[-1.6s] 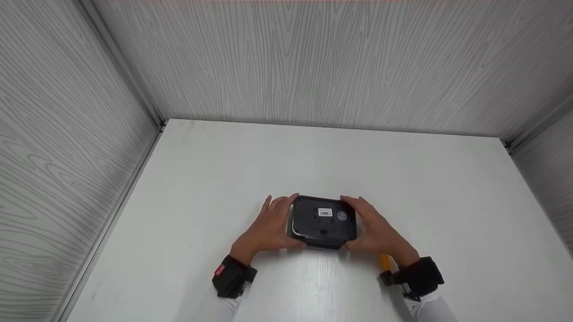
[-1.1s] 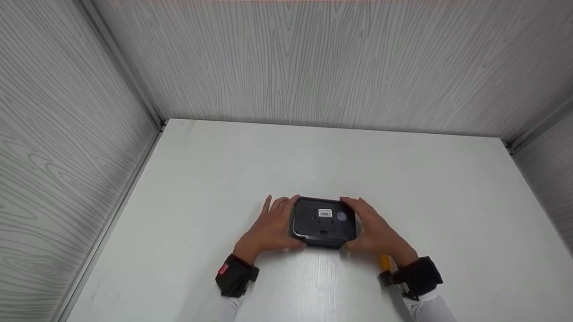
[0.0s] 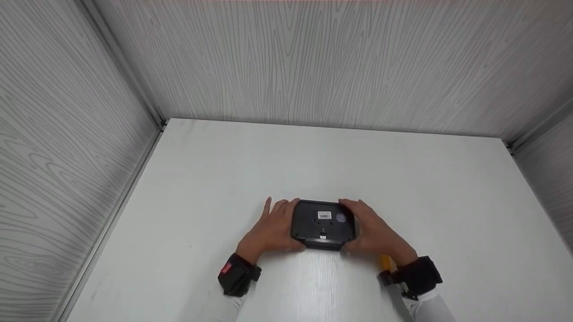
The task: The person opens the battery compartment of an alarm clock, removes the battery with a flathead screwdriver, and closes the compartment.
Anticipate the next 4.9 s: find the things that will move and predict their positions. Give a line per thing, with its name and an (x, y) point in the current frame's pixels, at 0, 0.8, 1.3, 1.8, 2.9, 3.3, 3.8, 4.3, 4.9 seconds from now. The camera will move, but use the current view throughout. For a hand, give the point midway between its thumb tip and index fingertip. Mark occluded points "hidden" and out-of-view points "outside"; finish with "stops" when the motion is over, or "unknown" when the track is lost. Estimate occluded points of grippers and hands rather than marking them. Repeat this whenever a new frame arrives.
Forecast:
right hand: (338, 220) (337, 220) (324, 219) (319, 226) (323, 227) stops

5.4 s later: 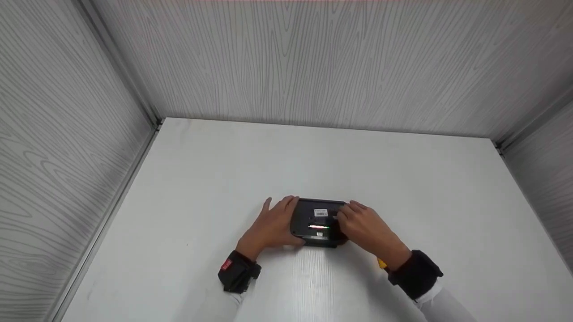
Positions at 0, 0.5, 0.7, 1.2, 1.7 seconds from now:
black battery cover: (337, 216) (374, 208) (387, 208) (410, 212) (416, 219)
right hand: (340, 213) (376, 211) (389, 212) (415, 215) (420, 221)

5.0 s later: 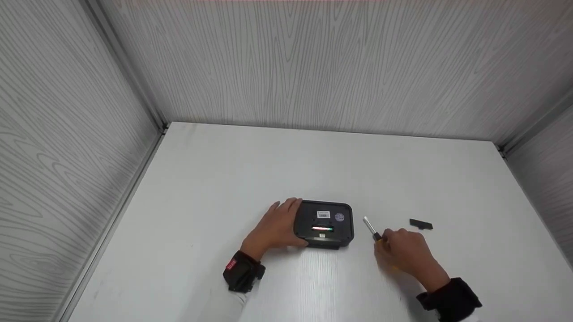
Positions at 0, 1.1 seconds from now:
yellow-handled flathead screwdriver: (381, 241) (379, 217)
right hand: (378, 238) (371, 216)

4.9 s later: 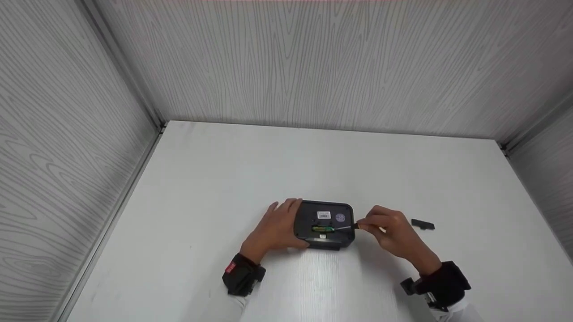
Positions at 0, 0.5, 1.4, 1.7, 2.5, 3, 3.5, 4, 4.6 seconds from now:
yellow-handled flathead screwdriver: (364, 225) (362, 221) (386, 204) (395, 207) (396, 214) (393, 225) (390, 230) stops
right hand: (357, 223) (355, 219) (379, 201) (389, 201) (391, 209) (387, 218) (385, 224) stops

